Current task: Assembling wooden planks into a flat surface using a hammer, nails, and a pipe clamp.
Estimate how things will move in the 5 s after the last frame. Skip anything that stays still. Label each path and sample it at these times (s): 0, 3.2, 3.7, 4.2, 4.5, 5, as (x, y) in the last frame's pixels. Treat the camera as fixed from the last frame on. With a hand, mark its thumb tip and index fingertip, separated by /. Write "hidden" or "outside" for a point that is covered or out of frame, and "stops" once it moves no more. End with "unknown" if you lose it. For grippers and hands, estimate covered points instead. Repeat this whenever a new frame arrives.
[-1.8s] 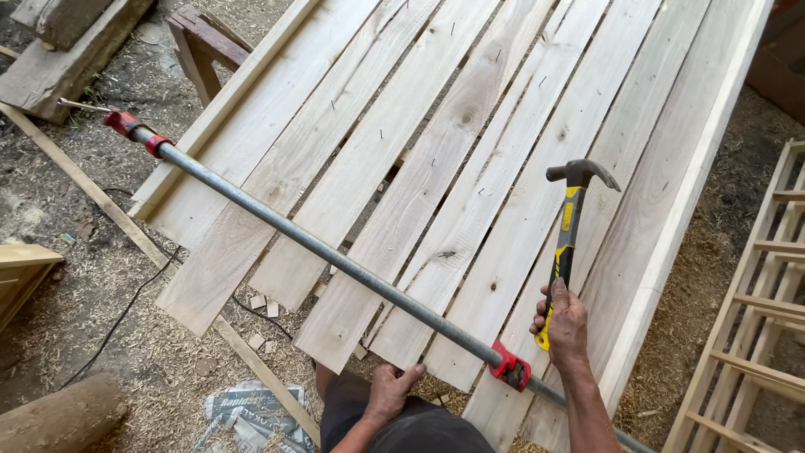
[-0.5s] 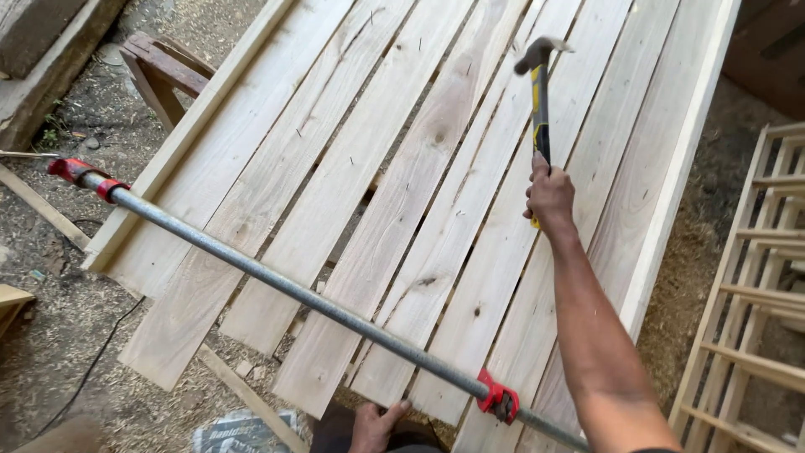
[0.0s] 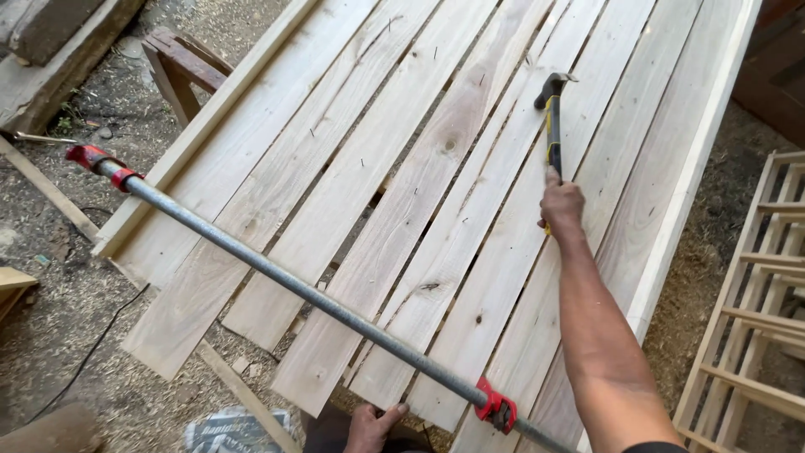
yellow and black claw hammer: (553, 136) (525, 161) (595, 92) (550, 74) (508, 103) (481, 146)
left hand: (398, 406)/(397, 414) (311, 413)/(312, 392) unknown
right hand: (543, 172)/(543, 198) (512, 221)/(501, 239) (538, 152)/(524, 163) (507, 147)/(497, 164) (505, 147)/(500, 176) (483, 173)/(482, 203)

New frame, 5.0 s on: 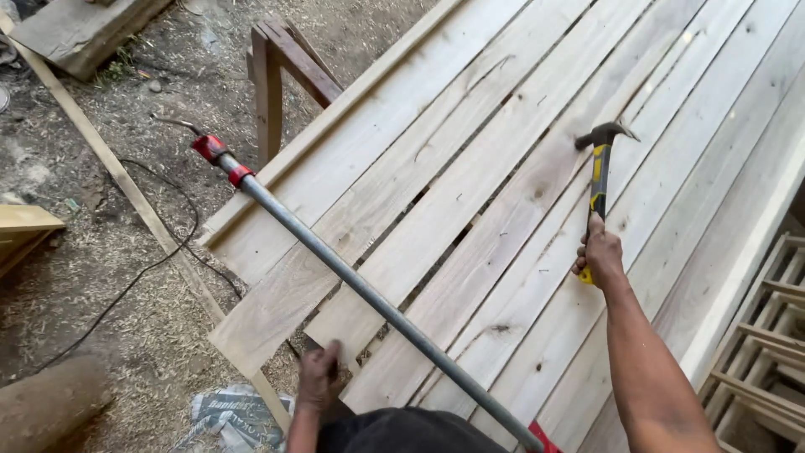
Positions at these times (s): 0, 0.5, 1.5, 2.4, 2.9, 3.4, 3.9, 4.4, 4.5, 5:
yellow and black claw hammer: (599, 189) (600, 207) (604, 206) (592, 202) (590, 199) (725, 110) (639, 91) (571, 177) (574, 200) (551, 198)
long pale plank with dark streak: (402, 170) (402, 170) (402, 170) (402, 170) (402, 170) (402, 170) (402, 170) (402, 170) (408, 177) (379, 169)
short cream wooden plank: (474, 176) (465, 204) (487, 188) (462, 202) (463, 201) (468, 209) (470, 204) (450, 194) stops
left hand: (338, 345)/(338, 354) (368, 348)/(359, 344) (381, 360)/(353, 343) (364, 357)/(349, 336) (370, 360)/(357, 336) (370, 364)/(360, 345) (374, 371)/(360, 346) (317, 356)/(328, 365) (269, 356)/(293, 358) (301, 314)/(298, 318)
right hand: (595, 214)/(586, 241) (595, 229)/(582, 254) (597, 231)/(583, 254) (583, 229)/(572, 257) (584, 224)/(570, 248) (678, 147)/(646, 150) (610, 162)/(589, 178) (570, 213)/(563, 240) (568, 226)/(560, 252) (549, 227)/(544, 252)

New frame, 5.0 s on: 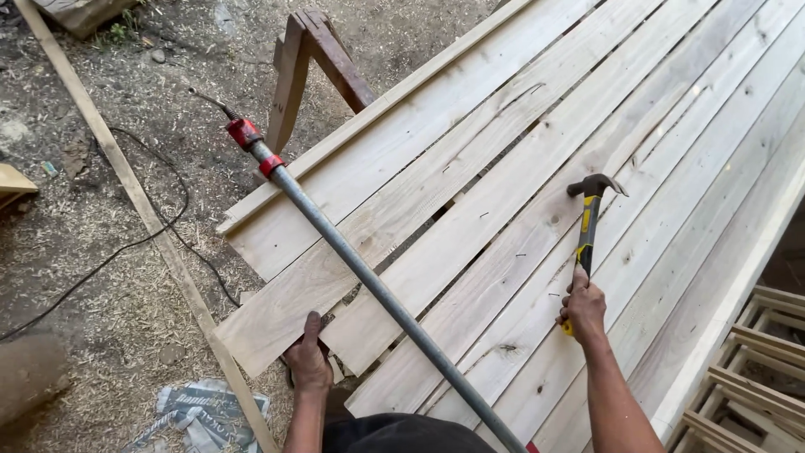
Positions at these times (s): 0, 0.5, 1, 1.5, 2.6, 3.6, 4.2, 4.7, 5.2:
yellow and black claw hammer: (586, 239) (585, 237) (581, 240) (558, 188) (626, 106) (603, 224) (663, 441) outside outside
long pale plank with dark streak: (425, 182) (426, 180) (427, 188) (439, 181) (449, 182) (436, 213) (456, 257) stops
left hand: (317, 317)/(311, 320) (321, 324)/(317, 340) (322, 320)/(317, 316) (322, 318)/(317, 313) (323, 328)/(307, 317) (326, 318)/(327, 313) (291, 366)/(297, 373) (315, 375)/(311, 386) (296, 386)/(293, 388)
right hand: (580, 268)/(570, 290) (577, 269)/(566, 293) (574, 268)/(558, 290) (558, 225)/(542, 246) (603, 159)/(586, 178) (612, 248)/(606, 277) outside outside outside

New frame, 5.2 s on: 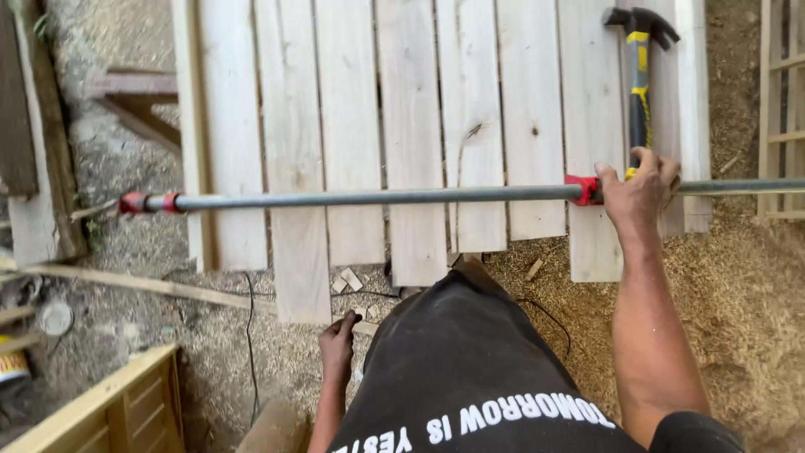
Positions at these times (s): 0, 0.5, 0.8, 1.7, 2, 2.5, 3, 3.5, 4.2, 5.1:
yellow and black claw hammer: (639, 88) (639, 88) (639, 88) (615, 97) (623, 84) (599, 64) (584, 68) (588, 48) outside (486, 57)
left hand: (352, 318)/(358, 321) (379, 314)/(383, 318) (386, 313)/(391, 321) (451, 280)/(438, 275) (448, 264)/(455, 262) (408, 250)/(418, 242) (400, 241)/(423, 254) (408, 248)/(434, 260) stops
right hand: (601, 174)/(637, 156) (616, 164)/(641, 153) (623, 159)/(642, 157) (607, 134)/(610, 142) (610, 125)/(609, 132) (598, 110)/(599, 117) (593, 115)/(592, 117) (591, 82)/(594, 88) (565, 51)/(545, 59) (510, 77)/(524, 90)

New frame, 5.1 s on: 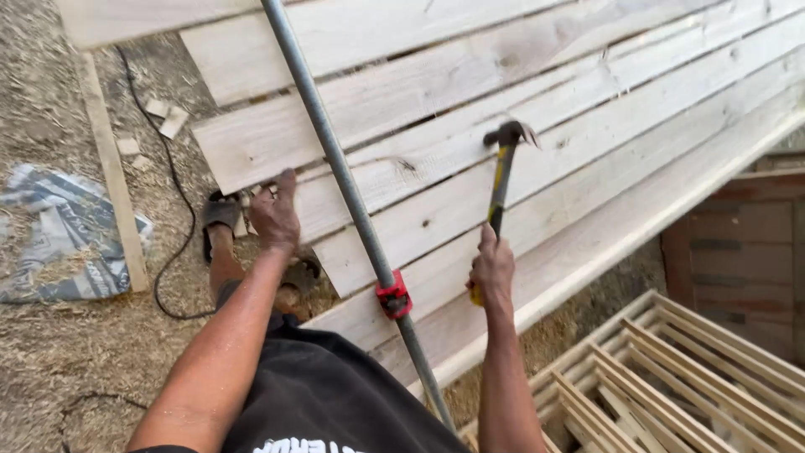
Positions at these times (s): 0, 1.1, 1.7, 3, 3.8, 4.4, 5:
yellow and black claw hammer: (498, 201) (335, 204) (342, 195) (331, 240) (307, 203) (296, 196) (306, 199)
handful of metal nails: hidden (295, 273) (288, 263) hidden (263, 230) (260, 227) (250, 236)
left hand: (290, 171)/(284, 208) (278, 235)/(309, 233) (278, 228)/(304, 232) (286, 180)/(288, 177) (254, 198)/(259, 202) (251, 200)/(264, 200) (249, 198)/(266, 210)
right hand: (488, 224)/(479, 243) (314, 291)/(326, 280) (308, 275)/(319, 274) (321, 291)/(325, 286) (249, 254)/(275, 247) (262, 254)/(278, 240) (271, 248)/(283, 236)

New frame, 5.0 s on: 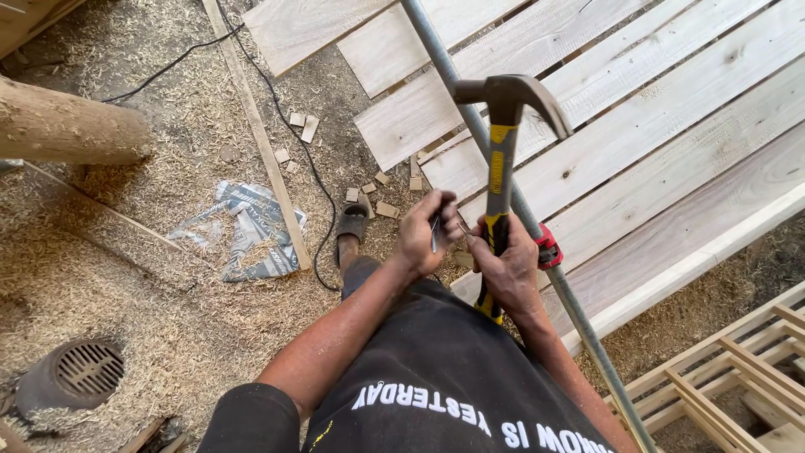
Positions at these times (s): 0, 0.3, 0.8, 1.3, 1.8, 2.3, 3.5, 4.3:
yellow and black claw hammer: (499, 189) (516, 197) (557, 223) (492, 226) (540, 221) (567, 220) (478, 240) (500, 254)
single metal nail: (464, 225) (476, 241) (452, 168) (454, 177) hidden hidden hidden hidden
left hand: (432, 194)/(450, 203) (469, 240)/(474, 241) (451, 168)/(449, 167) (452, 180)/(450, 173) (446, 172)/(445, 170) (404, 166)/(414, 185) (410, 174)/(418, 193) (319, 185)/(317, 213)
right hand: (471, 237)/(479, 225) (480, 245)/(491, 234) (534, 260)/(533, 248) (491, 261)/(502, 272) (534, 263)/(533, 268) (553, 285)/(547, 260) (496, 283)/(502, 299) (484, 291)/(483, 296)

